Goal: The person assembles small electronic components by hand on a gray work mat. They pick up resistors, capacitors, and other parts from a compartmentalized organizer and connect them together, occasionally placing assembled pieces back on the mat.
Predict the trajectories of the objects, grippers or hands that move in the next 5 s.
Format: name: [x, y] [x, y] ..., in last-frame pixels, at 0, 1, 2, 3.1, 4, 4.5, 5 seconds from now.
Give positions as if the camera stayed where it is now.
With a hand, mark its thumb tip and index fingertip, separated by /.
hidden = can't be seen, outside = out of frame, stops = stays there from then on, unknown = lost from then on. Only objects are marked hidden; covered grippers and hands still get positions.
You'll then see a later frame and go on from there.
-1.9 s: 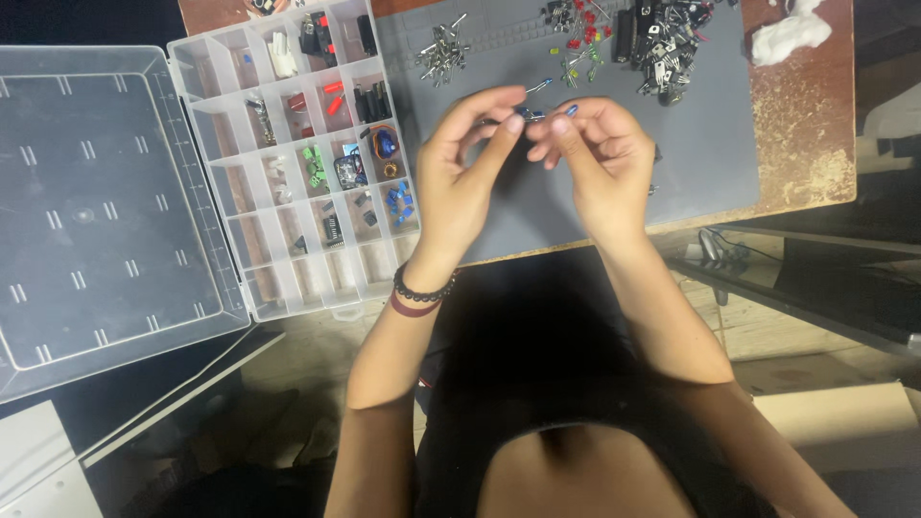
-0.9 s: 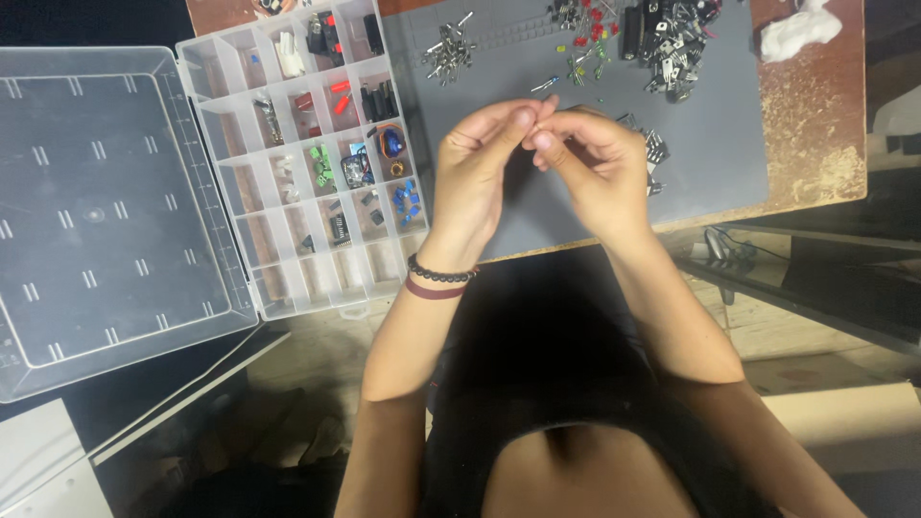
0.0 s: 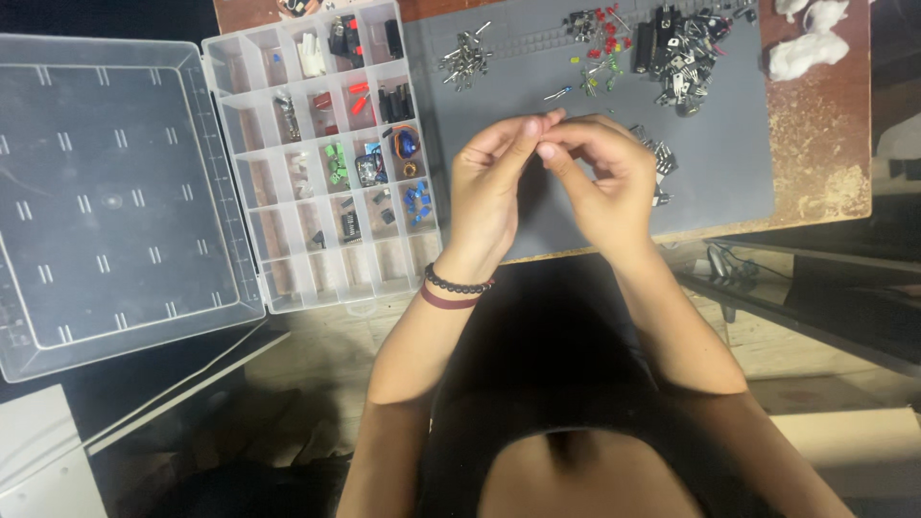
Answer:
blue LED: hidden [526, 148] [567, 135] [540, 141] [446, 158] hidden hidden
left hand: [538, 123]/[548, 117] [525, 152]/[533, 130] [563, 158]/[564, 144] [539, 150]/[543, 147] [433, 166]/[436, 152] unknown
right hand: [540, 142]/[540, 133] [526, 154]/[525, 125] [572, 126]/[567, 125] [546, 136]/[547, 130] [451, 150]/[449, 137] [518, 119]/[514, 108] [562, 123]/[565, 113]

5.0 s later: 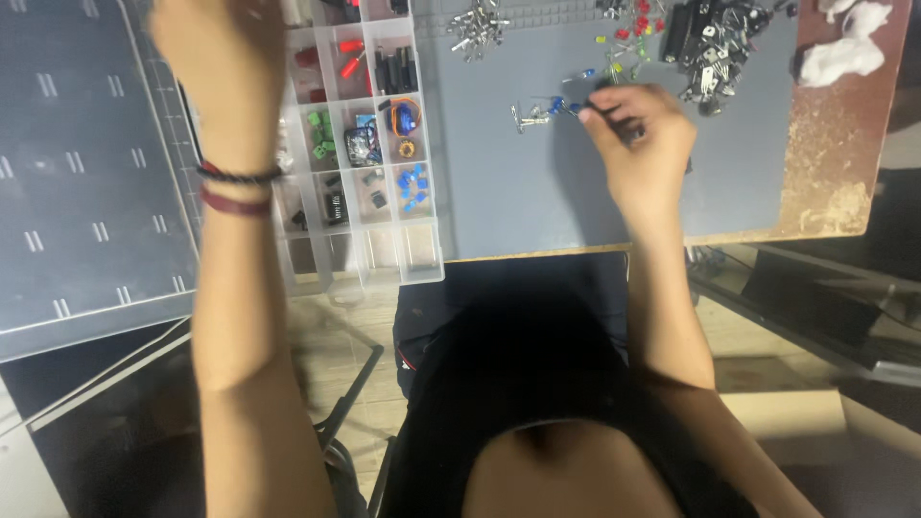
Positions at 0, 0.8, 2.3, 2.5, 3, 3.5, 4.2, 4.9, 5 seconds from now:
small LED with bent wire leads: hidden hidden [561, 143] [557, 141] [561, 154] [561, 166] [572, 159] stops
right hand: [587, 109]/[593, 97] [628, 109]/[621, 106] [571, 152]/[585, 155] [569, 156]/[580, 141] [577, 155]/[570, 146] [576, 164]/[566, 159] [592, 158]/[585, 148] [586, 164]/[583, 157] [592, 159]/[590, 152]

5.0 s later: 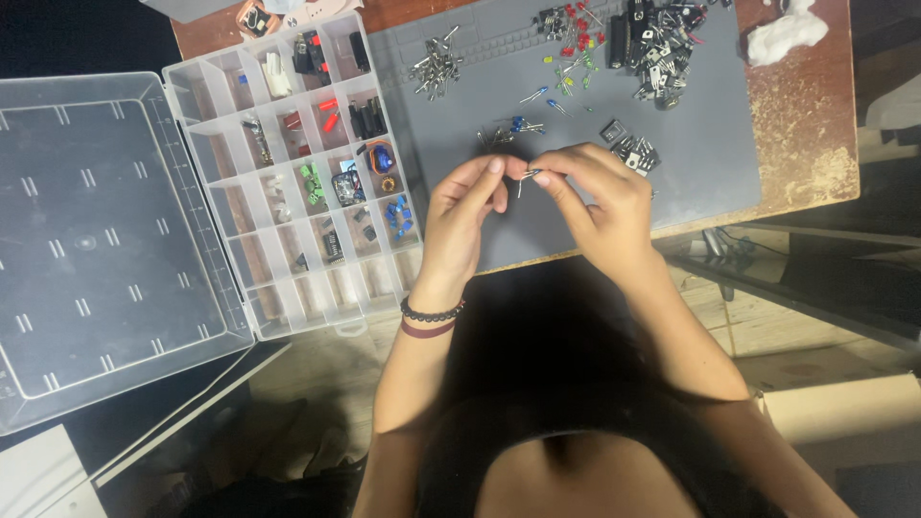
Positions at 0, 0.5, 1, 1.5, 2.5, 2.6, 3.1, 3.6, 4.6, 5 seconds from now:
small LED with bent wire leads: [527, 176] [532, 164] [533, 169] [529, 170] [531, 163] [531, 165] [534, 167] [522, 176] [528, 156] hidden
left hand: [499, 161]/[519, 160] [523, 181]/[521, 163] [511, 170]/[524, 167] [512, 165]/[527, 147] [516, 157]/[530, 144] [518, 161]/[537, 150] [523, 162]/[539, 151] [511, 154]/[535, 166] [539, 160]/[534, 150] [538, 153]/[537, 145]
right hand: [536, 170]/[533, 164] [545, 163]/[539, 157] [542, 168]/[536, 165] [545, 169]/[535, 169] [547, 163]/[534, 176] [550, 162]/[533, 178] [544, 167]/[531, 184] [534, 176]/[526, 197] [548, 160]/[540, 172] [544, 157]/[537, 154]

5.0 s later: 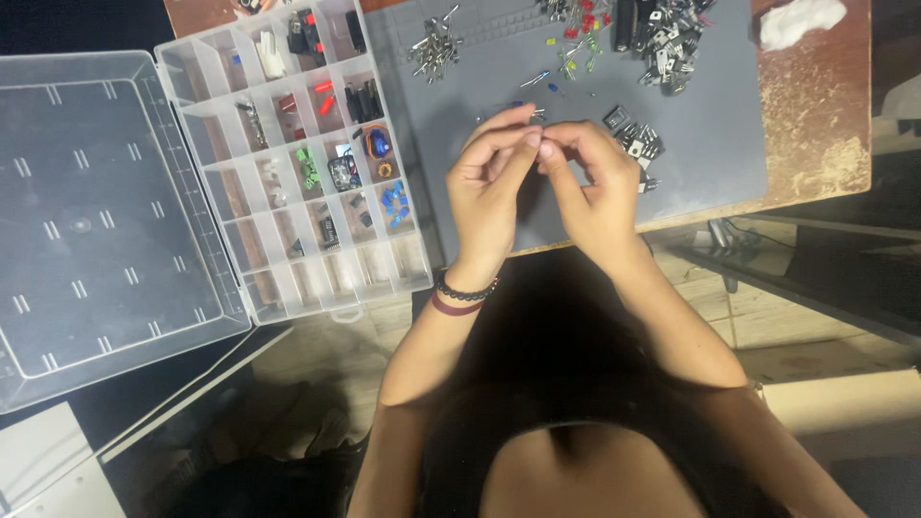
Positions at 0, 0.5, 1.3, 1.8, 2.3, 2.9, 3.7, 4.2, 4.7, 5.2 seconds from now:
small LED with bent wire leads: hidden hidden [531, 143] hidden hidden [514, 136] [512, 132] [511, 129] [521, 141] [528, 151]
left hand: [538, 137]/[537, 129] [542, 139]/[545, 137] [513, 134]/[533, 142] [526, 146]/[536, 129] [511, 132]/[530, 143] [522, 144]/[520, 128] [512, 132]/[526, 140] [515, 136]/[522, 124] [526, 153]/[519, 130] [531, 162]/[533, 133]
right hand: [544, 142]/[537, 139] [554, 144]/[542, 148] [550, 145]/[528, 163] [549, 140]/[525, 162] [534, 151]/[519, 172] [535, 142]/[519, 166] [540, 142]/[521, 171] [536, 136]/[526, 170] [536, 139]/[526, 134] [539, 149]/[534, 153]

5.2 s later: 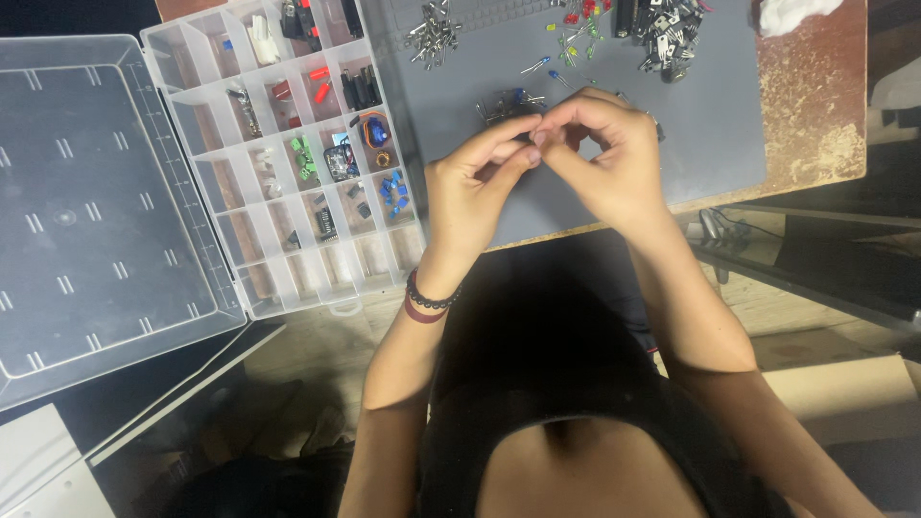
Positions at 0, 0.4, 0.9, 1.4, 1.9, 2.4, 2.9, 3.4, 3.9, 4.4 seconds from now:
left hand: [534, 150]/[537, 120] [532, 141]/[529, 125] [523, 135]/[517, 117] [541, 141]/[539, 125] [537, 130]/[539, 114] [539, 153]/[551, 141] [532, 147]/[542, 135] [535, 144]/[537, 127] [533, 139]/[537, 133] [534, 136]/[542, 132]
right hand: [542, 137]/[537, 141] [549, 125]/[547, 134] [534, 124]/[533, 124] [533, 119]/[540, 117] [544, 106]/[542, 112] [534, 154]/[541, 141] [534, 126]/[536, 124] [532, 135]/[530, 132] [551, 108]/[548, 131] [548, 108]/[537, 129]

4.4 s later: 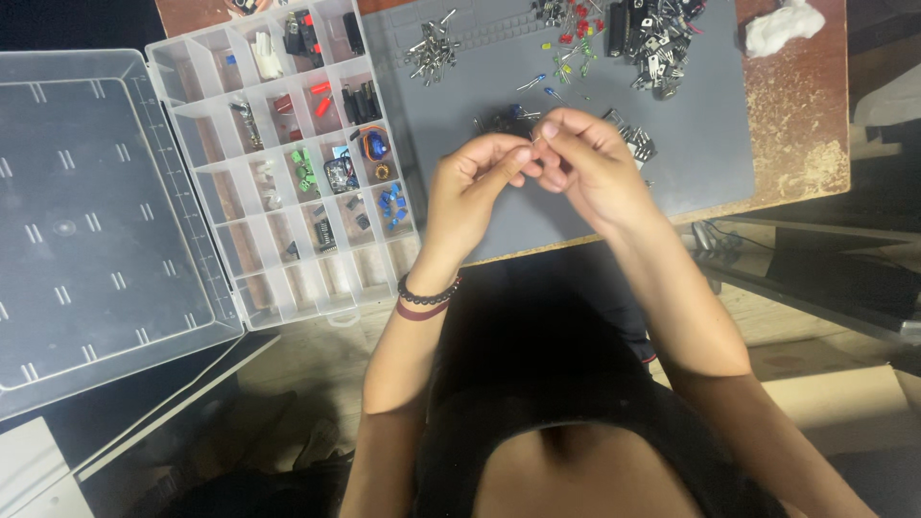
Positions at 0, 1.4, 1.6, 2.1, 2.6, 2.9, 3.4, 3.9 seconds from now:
left hand: [533, 150]/[541, 147] [522, 162]/[534, 163] [524, 158]/[538, 159] [520, 160]/[533, 171] [527, 156]/[541, 171] [526, 155]/[539, 171] [526, 164]/[531, 155] [511, 169]/[526, 176]
right hand: [546, 123]/[535, 143] [528, 153]/[526, 143] [532, 151]/[534, 143] [538, 151]/[538, 145] [547, 131]/[540, 148] [545, 130]/[541, 152] [525, 147]/[523, 132] [506, 154]/[508, 146]

